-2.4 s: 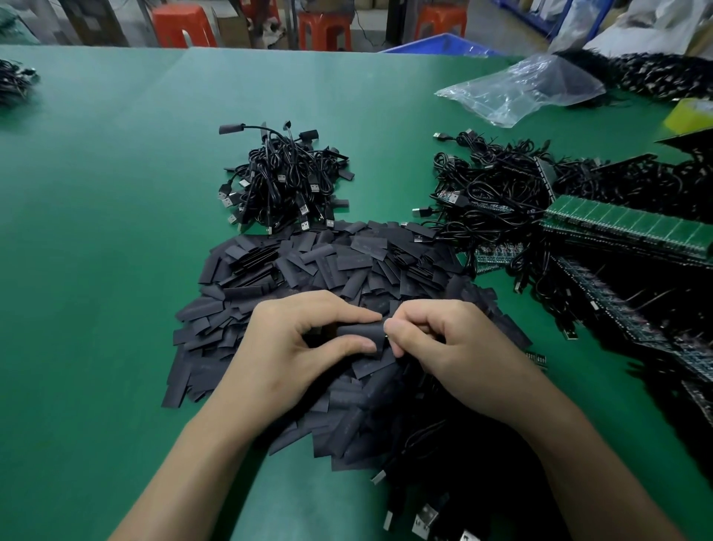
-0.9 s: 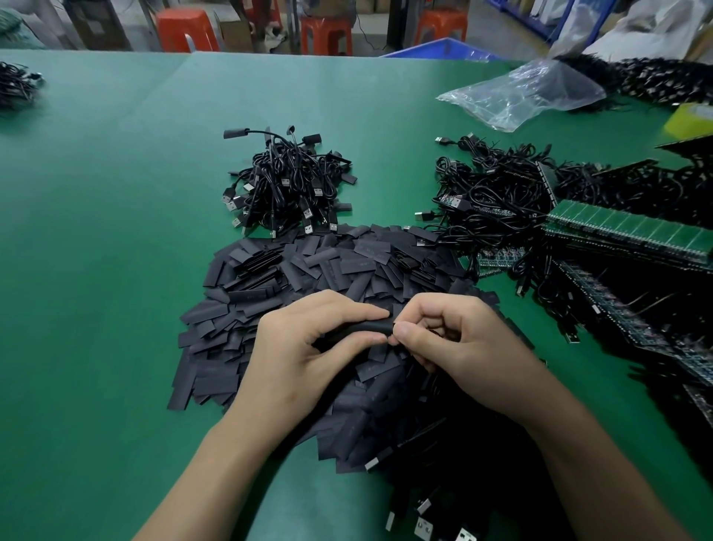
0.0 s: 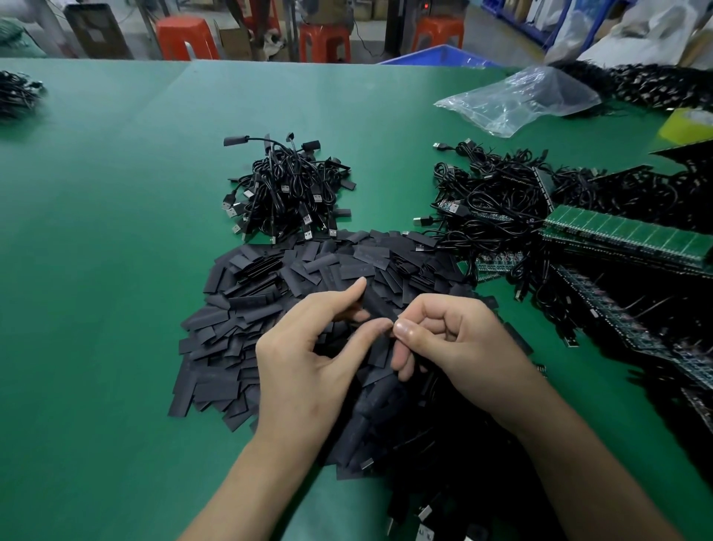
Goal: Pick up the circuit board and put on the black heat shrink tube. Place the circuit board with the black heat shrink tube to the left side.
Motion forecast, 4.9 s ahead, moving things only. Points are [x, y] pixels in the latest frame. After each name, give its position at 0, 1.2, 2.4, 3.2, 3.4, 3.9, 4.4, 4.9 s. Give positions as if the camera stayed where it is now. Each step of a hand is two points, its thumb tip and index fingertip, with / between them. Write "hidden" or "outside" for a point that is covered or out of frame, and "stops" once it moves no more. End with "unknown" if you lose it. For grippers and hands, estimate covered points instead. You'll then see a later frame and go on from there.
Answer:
strip of circuit boards with cables: [539, 369] [539, 369] [440, 361] [458, 351] [461, 354] [472, 364] stops
small circuit board with black USB cable: hidden hidden [406, 351] [399, 337] [402, 328] [430, 223] [393, 287] [388, 305]
black heat shrink tube: hidden hidden hidden hidden hidden hidden [366, 318] [356, 307]
left hand: [382, 318]/[363, 280] [353, 302]/[357, 285] [405, 347]/[412, 346] [401, 339]/[401, 334] [369, 307]/[373, 299] [349, 293]/[345, 299] [379, 321]/[374, 294] [360, 314]/[358, 296]
right hand: [396, 323]/[394, 342] [395, 215]/[390, 220] [415, 346]/[424, 348] [396, 367]/[397, 361] [388, 351]/[388, 371] [435, 238]/[420, 277] [384, 302]/[387, 321] [398, 303]/[425, 342]

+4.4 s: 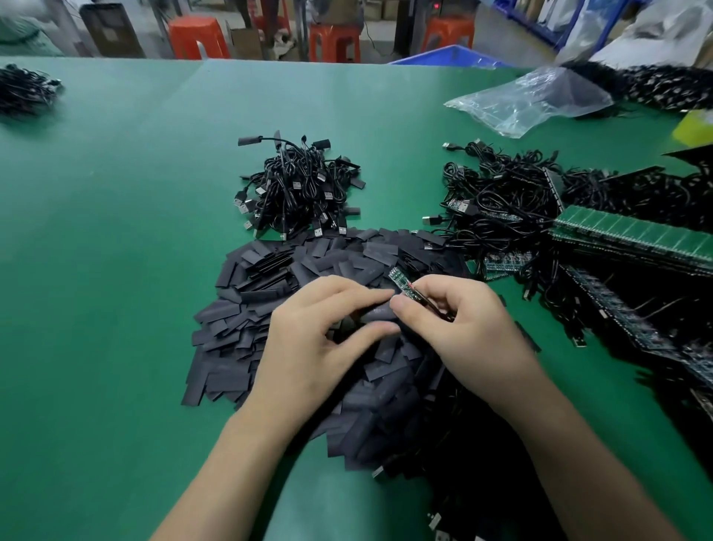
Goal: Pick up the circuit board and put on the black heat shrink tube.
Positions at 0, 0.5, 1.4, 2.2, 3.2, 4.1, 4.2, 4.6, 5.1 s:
small circuit board with black USB cable: [403, 283] [399, 301] [396, 315] [389, 339] [397, 333] [400, 338] [399, 333] [402, 332] [398, 311]
black heat shrink tube: [377, 313] [366, 303] [366, 310] [361, 334] [373, 332] [380, 338] [377, 333] [380, 332] [381, 300]
left hand: [389, 317]/[385, 290] [371, 309]/[369, 292] [373, 318]/[371, 296] [371, 342]/[373, 319] [383, 337]/[382, 317] [391, 343]/[390, 323] [388, 337]/[388, 319] [388, 335]/[387, 313] [383, 309]/[361, 274]
right hand: [394, 297]/[397, 317] [409, 299]/[434, 338] [404, 318]/[435, 351] [395, 341]/[425, 367] [405, 331]/[408, 352] [403, 339]/[404, 359] [401, 333]/[401, 353] [407, 332]/[407, 352] [405, 315]/[398, 338]

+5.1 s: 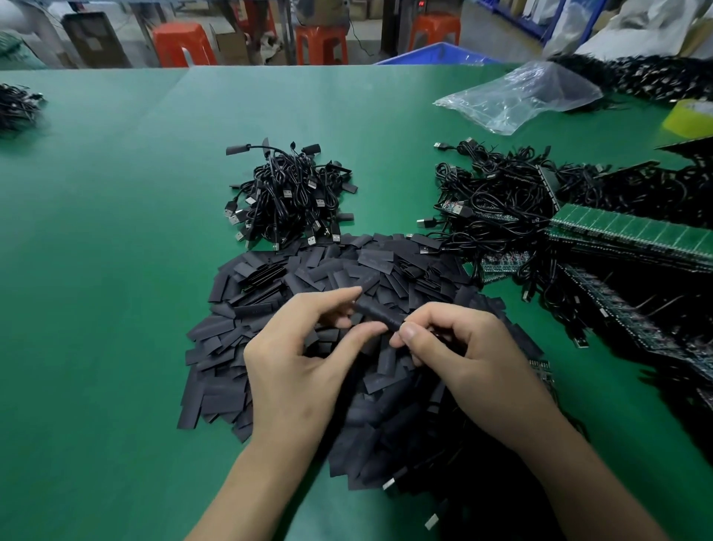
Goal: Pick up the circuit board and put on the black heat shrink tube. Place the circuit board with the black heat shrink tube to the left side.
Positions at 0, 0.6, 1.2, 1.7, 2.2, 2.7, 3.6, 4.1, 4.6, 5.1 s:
strip of circuit boards with cables: [540, 374] [540, 374] [540, 374] [540, 374] [486, 369] [457, 343] [455, 361] [482, 371] stops
small circuit board with black USB cable: [396, 323] [394, 318] [360, 162] hidden hidden hidden hidden hidden hidden hidden
black heat shrink tube: [378, 311] [378, 304] [339, 156] [264, 143] stops
small circuit board with black USB cable: hidden hidden hidden hidden hidden [417, 346] [406, 343] [642, 226] [397, 291] [396, 299]
left hand: [380, 322]/[356, 286] [389, 327]/[366, 278] [366, 306]/[376, 344] [348, 322]/[392, 308] [378, 326]/[400, 311] [422, 358]/[417, 352] [408, 352]/[406, 347] [344, 319]/[339, 309] [341, 312]/[345, 312] [382, 335]/[376, 308]
right hand: [403, 327]/[397, 351] [401, 327]/[392, 351] [349, 166]/[365, 195] [400, 261]/[407, 266] [472, 353]/[497, 349] [424, 352]/[432, 348] [399, 380]/[405, 373] [607, 253]/[558, 276] [381, 321]/[407, 335] [388, 313]/[407, 341]

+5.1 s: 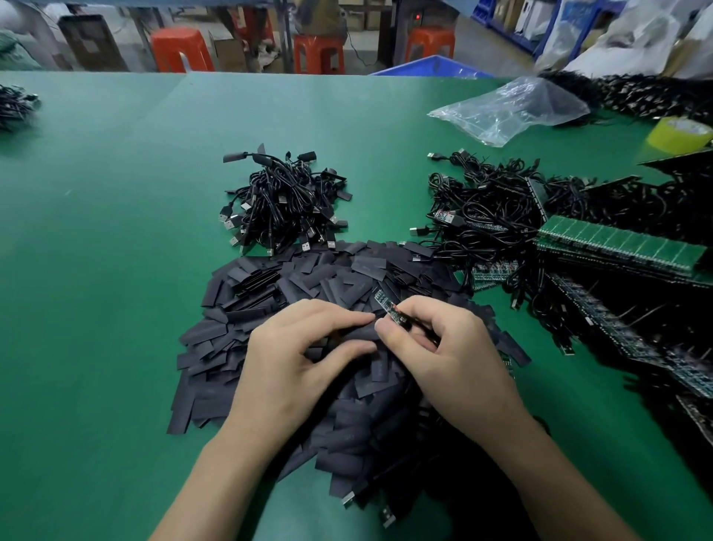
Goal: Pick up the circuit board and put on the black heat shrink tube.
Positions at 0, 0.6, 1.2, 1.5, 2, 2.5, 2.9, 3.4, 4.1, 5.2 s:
small circuit board with black USB cable: [388, 306] [380, 322] [380, 350] [380, 345] [380, 351] [379, 351] [379, 360] [385, 362] [391, 345] [385, 338]
black heat shrink tube: [361, 332] [347, 321] [349, 348] [348, 343] [349, 349] [350, 349] [351, 355] [365, 362] [368, 345] [362, 340]
left hand: [373, 341]/[368, 314] [353, 330]/[353, 311] [358, 357]/[362, 335] [355, 352]/[359, 330] [358, 356]/[362, 332] [357, 352]/[361, 334] [358, 360]/[366, 338] [374, 370]/[379, 348] [377, 349]/[378, 330] [374, 346]/[376, 324]
right hand: [379, 320]/[397, 347] [389, 322]/[413, 357] [387, 346]/[421, 374] [387, 347]/[416, 373] [386, 351]/[420, 378] [386, 351]/[418, 379] [386, 359]/[418, 383] [386, 361]/[402, 386] [395, 341]/[400, 357] [394, 335]/[394, 337]

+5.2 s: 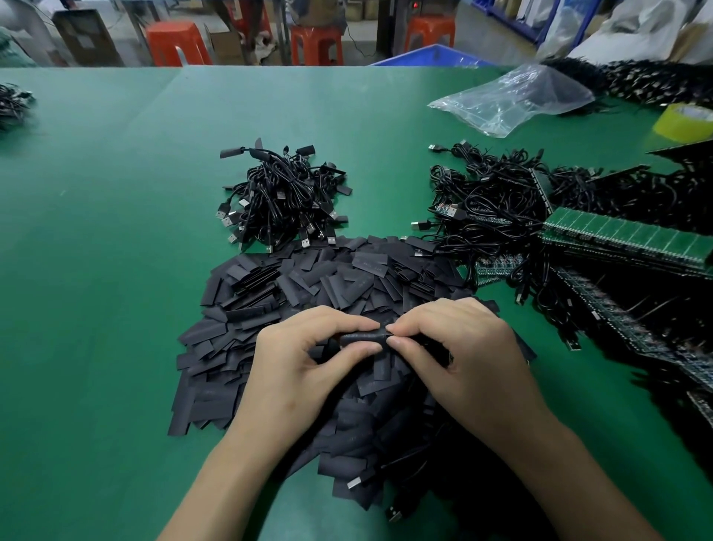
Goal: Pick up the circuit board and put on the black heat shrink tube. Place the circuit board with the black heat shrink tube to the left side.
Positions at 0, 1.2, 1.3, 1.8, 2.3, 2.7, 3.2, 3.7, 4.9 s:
strip of circuit boards with cables: hidden hidden hidden hidden hidden [478, 374] [478, 374] [478, 374] [473, 354]
small circuit board with black USB cable: [387, 336] [391, 320] [392, 320] [396, 322] [387, 317] [381, 322] [399, 215] [317, 157] [317, 157]
black heat shrink tube: [363, 338] [369, 313] [370, 310] [376, 311] [363, 304] [357, 306] [383, 196] hidden [310, 153]
left hand: [375, 344]/[377, 322] [371, 323]/[348, 291] [372, 323]/[351, 289] [371, 324]/[358, 289] [348, 310]/[343, 288] [342, 308]/[337, 286] [333, 299]/[328, 261] [334, 295]/[341, 277] [429, 379]/[429, 368]
right hand: [396, 333]/[396, 335] [394, 327]/[396, 318] [396, 327]/[396, 318] [398, 328]/[403, 311] [394, 325]/[394, 312] [390, 325]/[386, 337] [402, 228]/[397, 252] [339, 113]/[338, 129] [432, 368]/[438, 361]

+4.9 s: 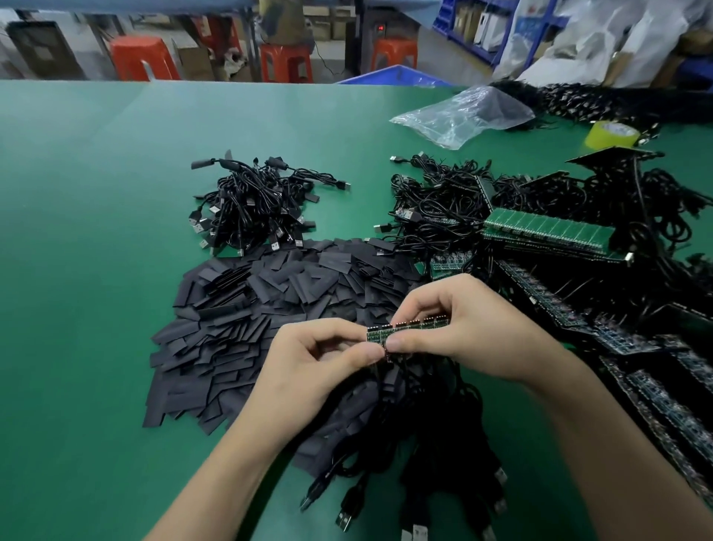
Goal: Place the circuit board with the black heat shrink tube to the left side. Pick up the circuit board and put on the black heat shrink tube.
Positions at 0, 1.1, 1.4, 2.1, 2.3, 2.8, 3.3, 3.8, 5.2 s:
strip of circuit boards with cables: [414, 327] [454, 348] [459, 338] stops
small circuit board with black USB cable: [377, 337] [361, 342] [348, 319] [346, 289] [336, 301] [339, 313] [338, 311] [334, 328] [344, 330]
black heat shrink tube: hidden hidden hidden hidden hidden [291, 314] [304, 310] [306, 320] [322, 330]
left hand: [380, 351]/[382, 344] [366, 352]/[364, 352] [352, 334]/[344, 336] [296, 324]/[290, 317] [295, 326]/[289, 317] [304, 320]/[299, 307] [311, 315]/[310, 303] [311, 324]/[311, 309] [332, 335]/[329, 317]
right hand: [385, 344]/[390, 338] [422, 348]/[426, 344] [344, 360]/[353, 365] [353, 290]/[362, 326] [345, 301]/[352, 338] [348, 313]/[371, 342] [345, 314]/[378, 343] [337, 329]/[376, 353] [346, 336]/[355, 358]

